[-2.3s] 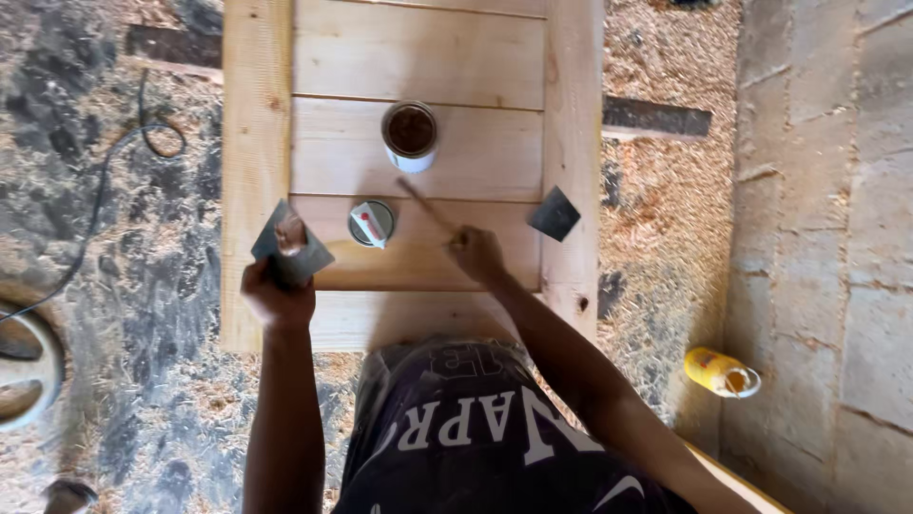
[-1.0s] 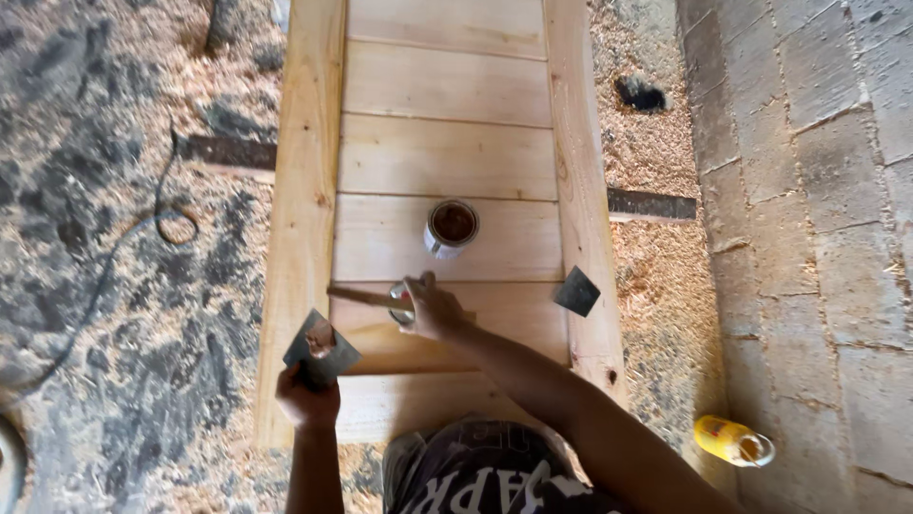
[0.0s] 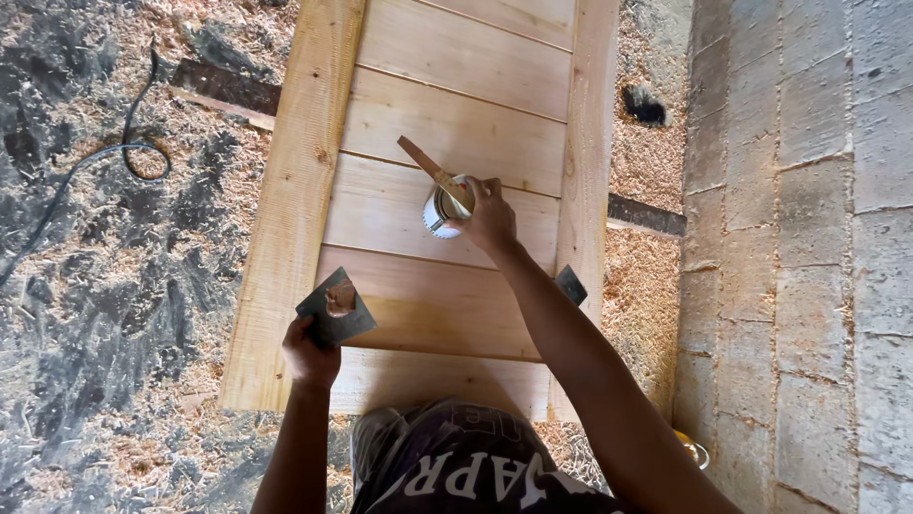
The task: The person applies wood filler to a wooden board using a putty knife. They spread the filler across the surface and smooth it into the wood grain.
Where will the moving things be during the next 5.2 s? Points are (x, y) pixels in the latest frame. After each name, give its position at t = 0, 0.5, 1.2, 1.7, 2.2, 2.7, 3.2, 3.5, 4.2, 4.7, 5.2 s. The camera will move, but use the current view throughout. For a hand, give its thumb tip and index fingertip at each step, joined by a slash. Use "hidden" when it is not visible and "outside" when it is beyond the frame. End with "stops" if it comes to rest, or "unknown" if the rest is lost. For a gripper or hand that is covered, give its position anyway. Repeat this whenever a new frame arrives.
metal scraper with filler blob: (335, 308) (355, 290) (358, 285) (389, 281) (406, 300) (436, 311) (457, 327) (451, 345) (445, 345) (424, 346) (424, 346)
plain dark metal scraper: (571, 286) (571, 286) (571, 286) (571, 286) (571, 286) (571, 286) (571, 286) (563, 274) (583, 274) (554, 331) (550, 337)
wooden stirring stick: (445, 181) (445, 175) (492, 185) (482, 178) (483, 188) (512, 193) stops
round metal can lid: (456, 198) (455, 191) (470, 185) stops
white tube with red label: (455, 196) (452, 186) (463, 183) (463, 183) (463, 183) (463, 183) (463, 183) (463, 183) (463, 183) (463, 172) (480, 175)
left hand: (305, 319)/(311, 308) (347, 309)/(338, 296) (338, 301)/(334, 291) (349, 286)/(357, 277) (369, 300)/(375, 292) (400, 321)/(392, 301) (405, 320)/(414, 312) (408, 336)/(404, 326) (398, 330)/(382, 309) (440, 181)/(470, 169) (467, 185)/(477, 162)
right hand: (448, 228)/(468, 180) (445, 224)/(468, 169) (498, 212)/(505, 208) (491, 204)/(495, 191) (486, 197)/(495, 182) (538, 151)/(556, 95) (578, 302)/(577, 305) (554, 291)/(583, 275) (586, 273)/(596, 264) (569, 323)/(563, 317) (570, 333)/(560, 323)

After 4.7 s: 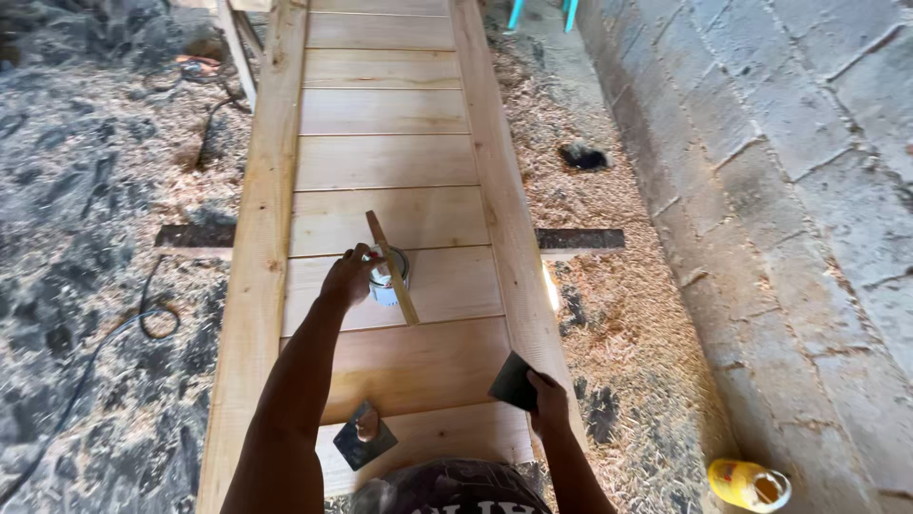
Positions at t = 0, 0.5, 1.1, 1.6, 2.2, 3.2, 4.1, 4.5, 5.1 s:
plain dark metal scraper: (515, 383) (507, 390) (511, 376) (528, 373) (526, 377) (548, 380) (556, 400) (571, 379) (576, 379)
white tube with red label: (374, 264) (357, 267) (430, 369) (452, 376) (459, 392) (469, 387) (480, 425) (477, 395) (483, 394)
left hand: (359, 277)/(383, 259) (357, 278)/(354, 256) (430, 370)/(441, 365) (451, 374)/(457, 375) (451, 391)/(459, 389) (461, 393)/(472, 374) (473, 418)/(481, 417) (475, 413)/(490, 376) (479, 403)/(491, 383)
right hand: (530, 370)/(526, 366) (530, 380)/(520, 373) (515, 363)/(518, 351) (522, 366)/(523, 349) (512, 372)/(508, 351) (543, 373)/(540, 357) (542, 399)/(530, 384) (558, 372)/(550, 360) (566, 372)/(560, 362)

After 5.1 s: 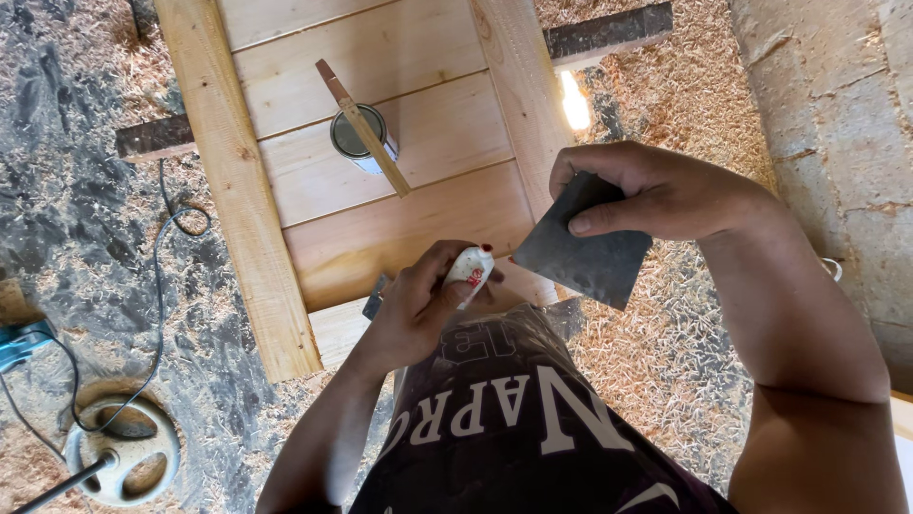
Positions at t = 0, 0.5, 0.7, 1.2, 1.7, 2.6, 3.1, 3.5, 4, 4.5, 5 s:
plain dark metal scraper: (585, 243) (577, 254) (568, 254) (558, 261) (551, 260) (548, 260) (554, 250) (542, 247) (555, 244) (546, 256) (545, 258)
white tube with red label: (469, 271) (465, 287) (469, 291) (468, 295) (467, 290) (472, 315) (475, 284) (474, 266) (469, 262) (481, 258) (471, 263)
left hand: (469, 279)/(483, 253) (462, 288)/(477, 280) (468, 294)/(481, 283) (473, 295)/(481, 287) (470, 295)/(480, 276) (478, 309)/(476, 304) (473, 293)/(480, 263) (466, 279)/(477, 244) (470, 269)/(472, 237) (480, 261)/(490, 249) (479, 267)/(479, 247)
right hand: (576, 231)/(571, 218) (561, 249)/(555, 231) (552, 249)/(548, 229) (534, 260)/(521, 241) (517, 262)/(507, 235) (518, 265)/(506, 241) (539, 255)/(531, 227) (539, 252)/(536, 233) (559, 244)/(557, 234) (547, 261)/(550, 238) (547, 261)/(545, 238)

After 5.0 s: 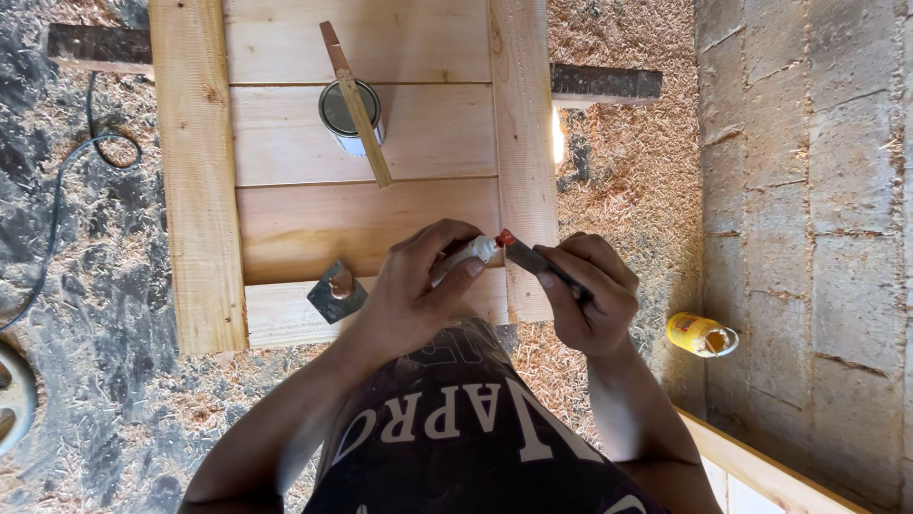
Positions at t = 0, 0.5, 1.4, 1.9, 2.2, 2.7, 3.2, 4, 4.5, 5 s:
plain dark metal scraper: (539, 266) (539, 266) (549, 274) (544, 275) (541, 271) (535, 269) (534, 257) (532, 261) (545, 272) (533, 248)
white tube with red label: (468, 256) (464, 254) (472, 270) (469, 269) (470, 265) (469, 258) (467, 256) (454, 243) (446, 252) (355, 182)
left hand: (477, 261)/(477, 241) (479, 264)/(472, 233) (473, 274)/(485, 261) (474, 274)/(481, 262) (473, 266)/(481, 262) (468, 256)/(479, 255) (467, 253)/(476, 254) (452, 241)/(470, 240) (461, 260)/(463, 237) (355, 157)/(354, 155)
right hand: (539, 268)/(545, 246) (542, 270)/(543, 251) (557, 275)/(554, 250) (547, 280)/(543, 260) (540, 274)/(540, 253) (533, 270)/(535, 251) (532, 264)/(523, 255) (538, 277)/(535, 263) (550, 272)/(541, 253) (550, 237)/(544, 215)

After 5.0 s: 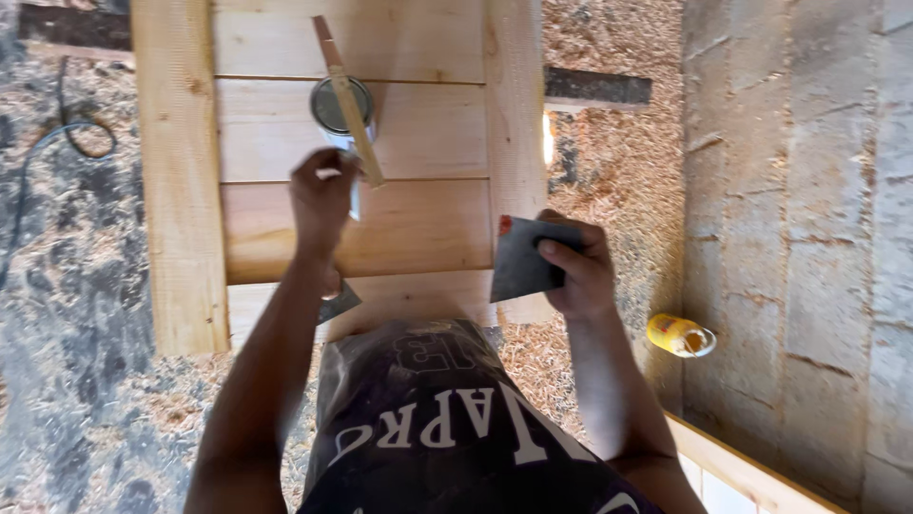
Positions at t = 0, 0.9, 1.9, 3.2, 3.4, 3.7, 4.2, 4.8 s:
plain dark metal scraper: (531, 257) (521, 270) (483, 264) (490, 265) (488, 265) (486, 267) (511, 262) (498, 244)
white tube with red label: (351, 183) (338, 115) (338, 115) (436, 242) (436, 241) (437, 240) (437, 243) (420, 244)
left hand: (352, 157)/(351, 156) (316, 121)/(314, 130) (326, 198)/(305, 181) (425, 261)/(432, 209) (424, 262)/(431, 210) (424, 261)/(433, 208) (419, 245)/(441, 221) (406, 251)/(415, 217)
right hand: (548, 247)/(543, 225) (541, 261)/(540, 249) (495, 251)/(488, 242) (491, 270)/(500, 241) (491, 270)/(498, 241) (488, 273)/(495, 245) (528, 267)/(525, 234) (514, 264)/(503, 237)

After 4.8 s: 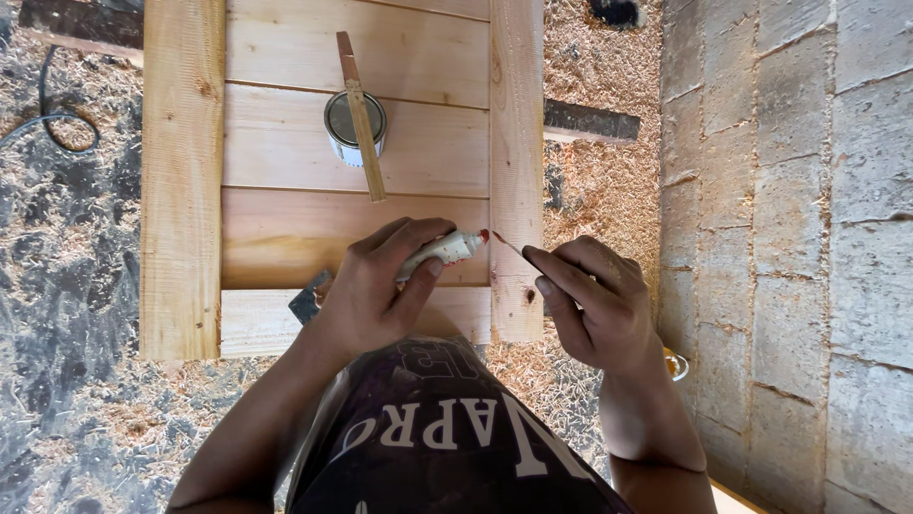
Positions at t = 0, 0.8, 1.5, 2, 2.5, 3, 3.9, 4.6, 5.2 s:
plain dark metal scraper: (525, 254) (543, 271) (524, 271) (522, 271) (547, 269) (545, 270) (535, 289) (524, 298) (527, 292)
white tube with red label: (442, 253) (436, 262) (447, 267) (446, 258) (454, 265) (456, 274) (438, 286) (433, 283) (434, 280)
left hand: (434, 259)/(444, 226) (422, 246)/(453, 237) (433, 245)/(462, 242) (430, 240)/(454, 240) (448, 261)/(460, 251) (452, 270)/(471, 257) (437, 285)/(454, 279) (431, 281)/(445, 274) (433, 273)/(445, 268)
right hand: (538, 273)/(532, 247) (553, 281)/(556, 255) (525, 276)/(531, 250) (528, 284)/(526, 268) (558, 282)/(568, 253) (553, 279)/(558, 251) (547, 296)/(539, 271) (539, 303)/(526, 284) (532, 300)/(521, 283)

